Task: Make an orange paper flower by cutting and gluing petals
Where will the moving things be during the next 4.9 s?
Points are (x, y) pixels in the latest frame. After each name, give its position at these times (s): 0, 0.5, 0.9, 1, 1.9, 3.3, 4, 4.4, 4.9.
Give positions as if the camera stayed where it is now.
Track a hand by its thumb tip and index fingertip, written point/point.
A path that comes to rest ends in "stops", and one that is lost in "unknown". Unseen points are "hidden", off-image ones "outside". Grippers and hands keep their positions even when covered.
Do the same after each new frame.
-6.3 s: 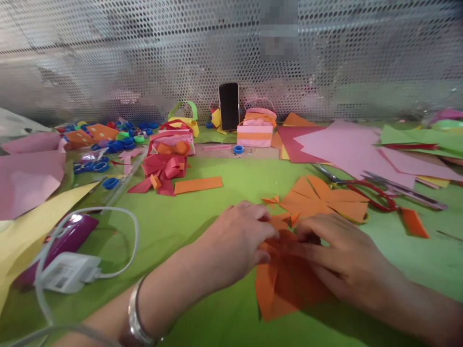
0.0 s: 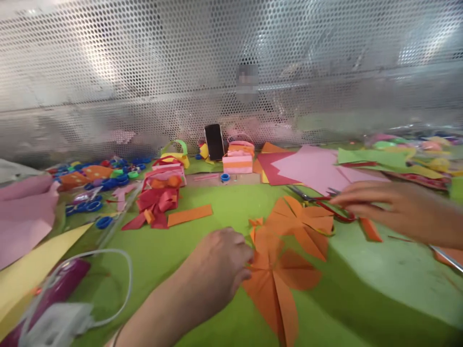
orange paper flower with folded petals: (273, 272) (275, 271) (276, 275) stops
left hand: (250, 269)/(248, 275) (245, 282)/(253, 255) (246, 280)/(251, 258) (254, 280)/(253, 259) (253, 256)/(269, 254) (257, 257)/(265, 262) stops
right hand: (344, 200)/(333, 206) (268, 232)/(267, 234) (274, 234)/(269, 235) (276, 239)/(277, 238) (280, 260)/(275, 270) (270, 245)/(266, 257) (272, 257)/(264, 259) (271, 252)/(265, 258) (286, 246)/(283, 271)

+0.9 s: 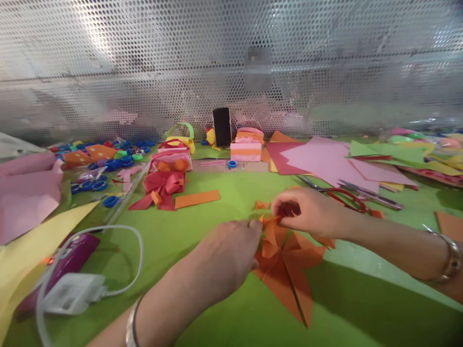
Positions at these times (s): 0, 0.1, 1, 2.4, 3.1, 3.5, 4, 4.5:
left hand: (252, 262)/(257, 242) (261, 262)/(260, 242) (260, 240)/(275, 239) (263, 241)/(271, 246) (262, 243)/(273, 248) stops
right hand: (282, 220)/(276, 220) (283, 225)/(285, 224) (287, 245)/(281, 254) (277, 230)/(273, 241) (278, 241)/(271, 243) (278, 237)/(271, 242) (294, 231)/(290, 255) (289, 238)/(281, 256)

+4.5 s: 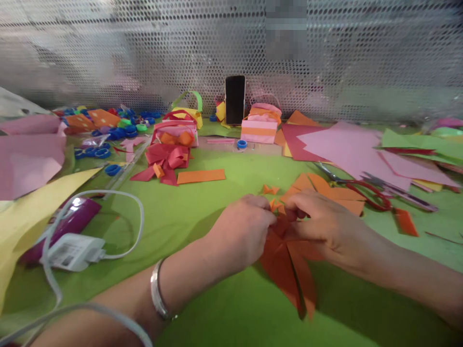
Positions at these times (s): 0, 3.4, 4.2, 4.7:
orange paper flower with folded petals: (287, 247) (294, 255) (287, 240) (290, 247)
left hand: (261, 226)/(272, 235) (272, 243)/(276, 241) (263, 224)/(273, 231) (272, 235)/(274, 237)
right hand: (295, 225)/(282, 242) (388, 257)/(375, 263) unknown

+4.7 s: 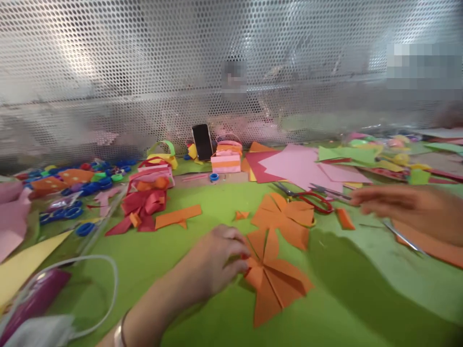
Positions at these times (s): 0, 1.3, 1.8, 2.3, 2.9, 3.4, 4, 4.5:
orange paper flower with folded petals: (266, 271) (276, 280) (275, 282) (274, 281) (274, 282) (274, 283) stops
left hand: (249, 263)/(252, 265) (262, 278)/(252, 282) (257, 280)/(256, 278) (260, 279)/(257, 279) (260, 278)/(258, 278) (260, 280)/(258, 278) (260, 283)/(257, 278) (262, 289)/(262, 289)
right hand: (365, 200)/(350, 201) (279, 246)/(276, 257) (275, 255)/(274, 267) (278, 255)/(275, 271) (279, 257)/(272, 273) (280, 263)/(270, 275) (278, 269)/(272, 276) unknown

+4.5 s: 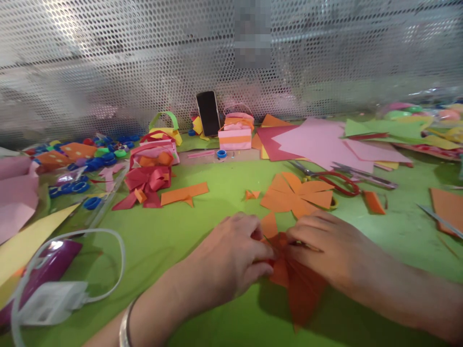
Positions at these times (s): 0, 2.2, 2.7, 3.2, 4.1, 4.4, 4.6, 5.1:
orange paper flower with folded petals: (288, 265) (309, 270) (303, 268) (306, 286) (307, 287) (309, 286) (300, 287) (301, 291)
blue hot glue gun: hidden hidden hidden (374, 265) (372, 263) (399, 272) (338, 246) (340, 249)
left hand: (272, 268)/(271, 267) (289, 276)/(305, 256) (281, 257)/(280, 256) (271, 265)/(293, 257) (291, 279)/(286, 276) (292, 277)/(276, 277) (280, 279)/(281, 278) (279, 281)/(281, 279)

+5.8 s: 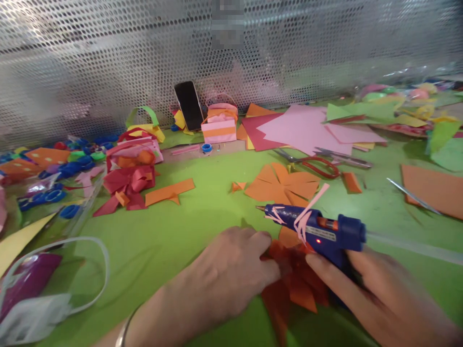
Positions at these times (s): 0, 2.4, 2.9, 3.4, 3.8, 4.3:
orange paper flower with folded petals: (291, 276) (290, 275) (293, 268) (295, 259) (292, 263) (289, 263)
blue hot glue gun: (318, 229) hidden outside outside outside outside
left hand: (268, 273)/(276, 270) (268, 262)/(277, 261) unknown

